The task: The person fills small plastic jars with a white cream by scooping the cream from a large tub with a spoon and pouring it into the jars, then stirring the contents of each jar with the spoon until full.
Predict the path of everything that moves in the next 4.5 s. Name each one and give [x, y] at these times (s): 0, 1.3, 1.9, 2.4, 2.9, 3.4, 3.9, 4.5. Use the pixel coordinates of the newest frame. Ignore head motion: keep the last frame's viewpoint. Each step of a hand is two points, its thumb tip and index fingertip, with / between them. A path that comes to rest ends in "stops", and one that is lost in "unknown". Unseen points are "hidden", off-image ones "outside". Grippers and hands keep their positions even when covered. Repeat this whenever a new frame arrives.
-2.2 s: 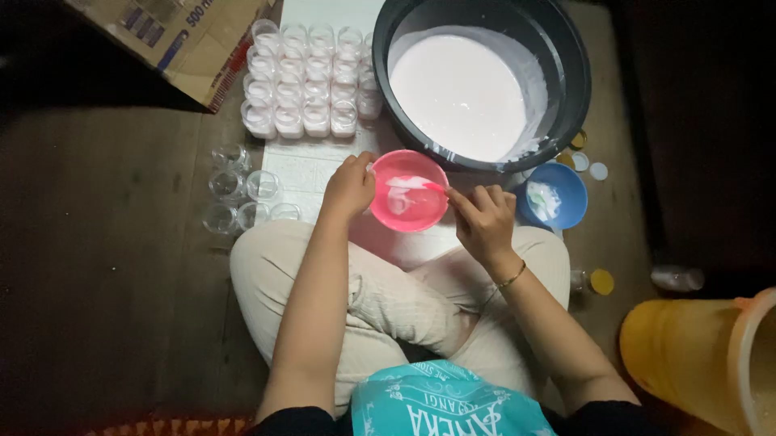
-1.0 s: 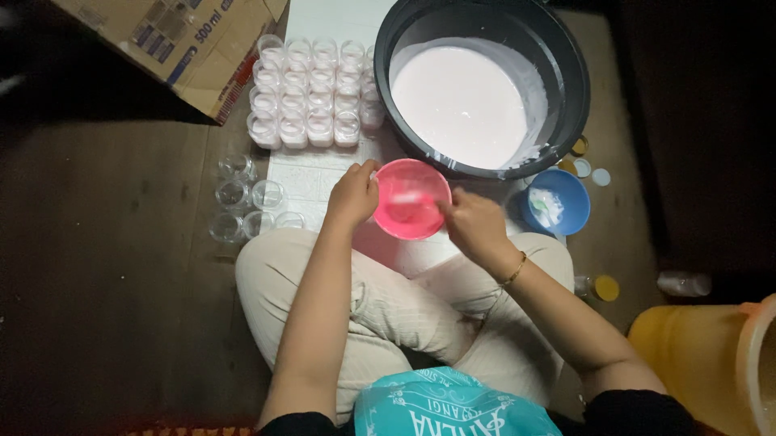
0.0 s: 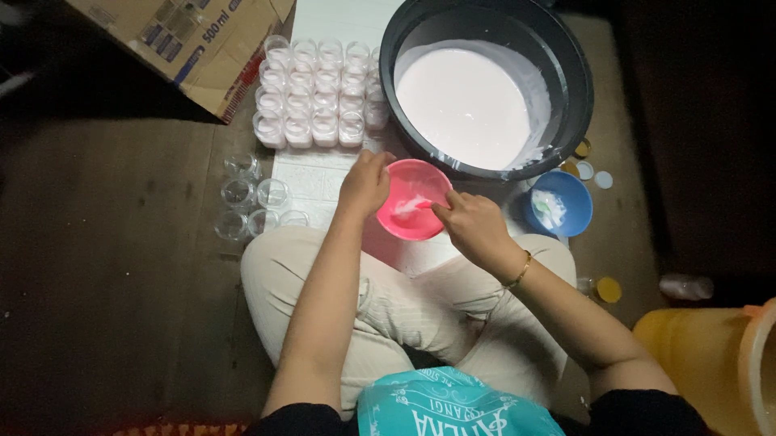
pink plastic spoon: [423, 205] [426, 184] [429, 191] [433, 188] [430, 182] [424, 207] [425, 183] [422, 201]
left hand: [385, 170]/[393, 160] [377, 186]/[386, 171] [375, 185]/[383, 171] [386, 174]/[392, 165] [374, 183]/[377, 183] stops
right hand: [449, 216]/[437, 212] [451, 206]/[439, 196] [455, 214]/[448, 207] [465, 218]/[455, 201] [453, 215]/[442, 196] [450, 227]/[439, 219] [458, 209]/[439, 193] [444, 214]/[430, 209]

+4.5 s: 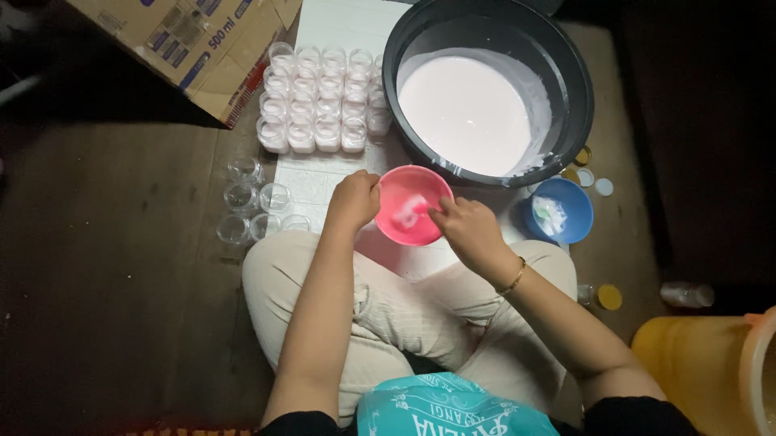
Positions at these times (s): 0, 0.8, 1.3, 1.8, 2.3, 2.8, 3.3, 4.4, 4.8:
pink plastic spoon: [423, 207] [426, 216] [429, 195] [438, 183] [440, 189] [431, 205] [432, 186] [428, 206] [426, 221]
left hand: [376, 186]/[378, 192] [380, 189]/[387, 175] [378, 191]/[386, 178] [377, 192]/[384, 179] [376, 191]/[382, 181] [378, 196]/[378, 182] [385, 186]/[392, 177] [386, 186]/[395, 178] [382, 188]/[386, 178]
right hand: [445, 221]/[431, 215] [451, 235]/[438, 225] [455, 224]/[441, 210] [462, 216]/[452, 201] [466, 221]/[456, 209] [454, 226]/[449, 219] [457, 212]/[448, 200] [449, 226]/[445, 221] [448, 240]/[443, 236]

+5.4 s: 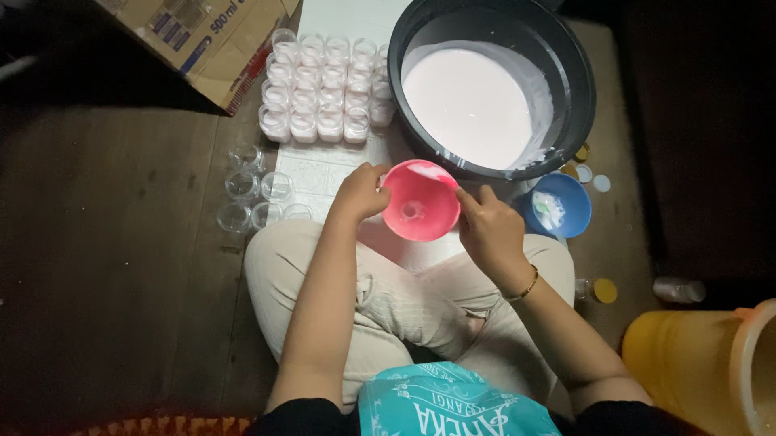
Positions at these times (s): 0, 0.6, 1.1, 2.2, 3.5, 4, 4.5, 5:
pink plastic spoon: [441, 178] [433, 188] [428, 204] [440, 182] [432, 184] [436, 191] [440, 200] [437, 201]
right hand: [465, 213]/[456, 195] [460, 217]/[448, 202] [450, 221]/[442, 217] [464, 216]/[453, 195] [456, 211]/[446, 199] [464, 219]/[455, 206] [466, 222]/[461, 216] [462, 226]/[456, 214]

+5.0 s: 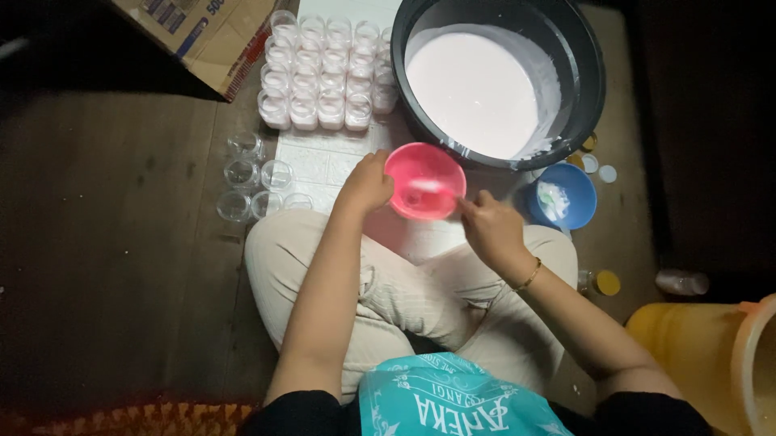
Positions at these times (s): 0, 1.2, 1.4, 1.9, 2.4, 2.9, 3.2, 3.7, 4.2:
pink plastic funnel: [423, 182] [418, 180] [418, 182] [419, 181] [424, 187] [436, 184] [449, 191] [452, 192] [607, 163]
pink plastic spoon: [441, 190] [439, 192] [440, 197] [449, 196] [453, 192] [462, 195] [470, 207] [475, 208] [630, 203]
left hand: [386, 176]/[388, 159] [376, 175]/[384, 157] [377, 174]/[385, 156] [377, 172]/[386, 154] [385, 172]/[398, 156] [367, 177]/[370, 169] [373, 182]/[374, 176] [380, 200]/[384, 185] [415, 215]/[407, 185]
right hand: [466, 217]/[460, 204] [468, 214]/[462, 207] [466, 215]/[464, 207] [466, 195]/[477, 178] [453, 181]/[455, 173] [463, 194]/[470, 177] [472, 206]/[478, 192] [476, 207]/[481, 194] [612, 191]/[607, 187]

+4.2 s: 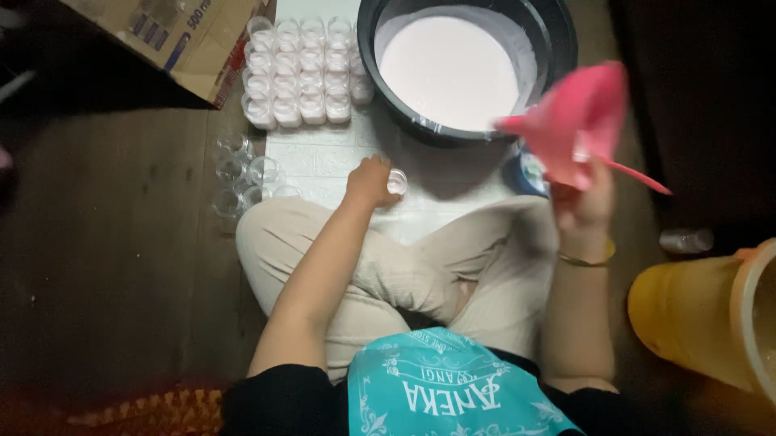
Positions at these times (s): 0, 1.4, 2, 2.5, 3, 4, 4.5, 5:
pink plastic funnel: [574, 124] [583, 159] [580, 164] [577, 160] [578, 163] [583, 155] [534, 130] [405, 167]
pink plastic spoon: [600, 160] [593, 180] [592, 187] [593, 183] [593, 185] [598, 179] [574, 140] [436, 167]
small clear plastic jar: [394, 184] [366, 111] stops
small clear plastic jar: [263, 172] [263, 172] [263, 172] [263, 172] [286, 163] [399, 183] [397, 182] hidden
left hand: [398, 197]/[388, 169] [369, 123]/[363, 90] [316, 109]/[313, 99] [259, 163]/[265, 158] [276, 149]/[276, 148] [395, 168]/[382, 167] [357, 144]/[356, 140] [363, 138]/[367, 136]
right hand: [581, 150]/[578, 147] [600, 169]/[598, 172] [597, 176]/[596, 180] [588, 179]/[589, 174] [593, 174]/[593, 178] [598, 168]/[601, 168] [553, 151]/[558, 135] [433, 162]/[435, 144]

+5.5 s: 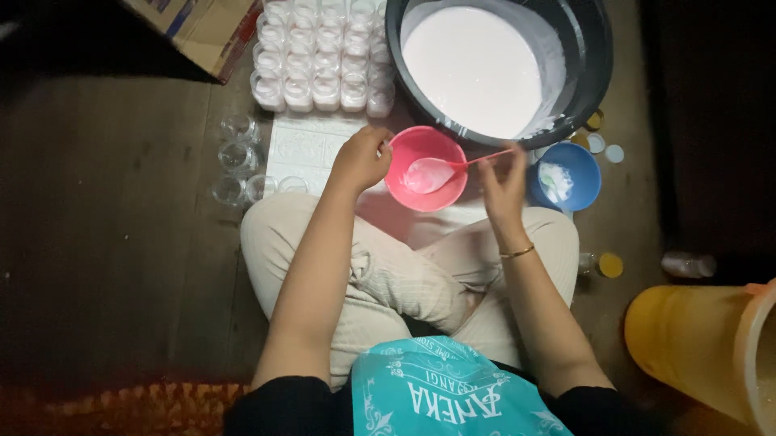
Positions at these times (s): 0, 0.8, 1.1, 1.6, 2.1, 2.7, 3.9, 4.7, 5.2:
pink plastic spoon: [452, 167] [477, 105] [539, 56] [457, 87] [469, 85] [479, 84] [496, 82] [496, 106] [445, 155]
right hand: [481, 161]/[504, 144] [508, 109]/[506, 104] [555, 57]/[559, 57] [471, 81]/[468, 86] [484, 76]/[483, 87] [503, 73]/[500, 87] [526, 79]/[518, 89] [529, 103]/[521, 114] [468, 164]/[473, 159]

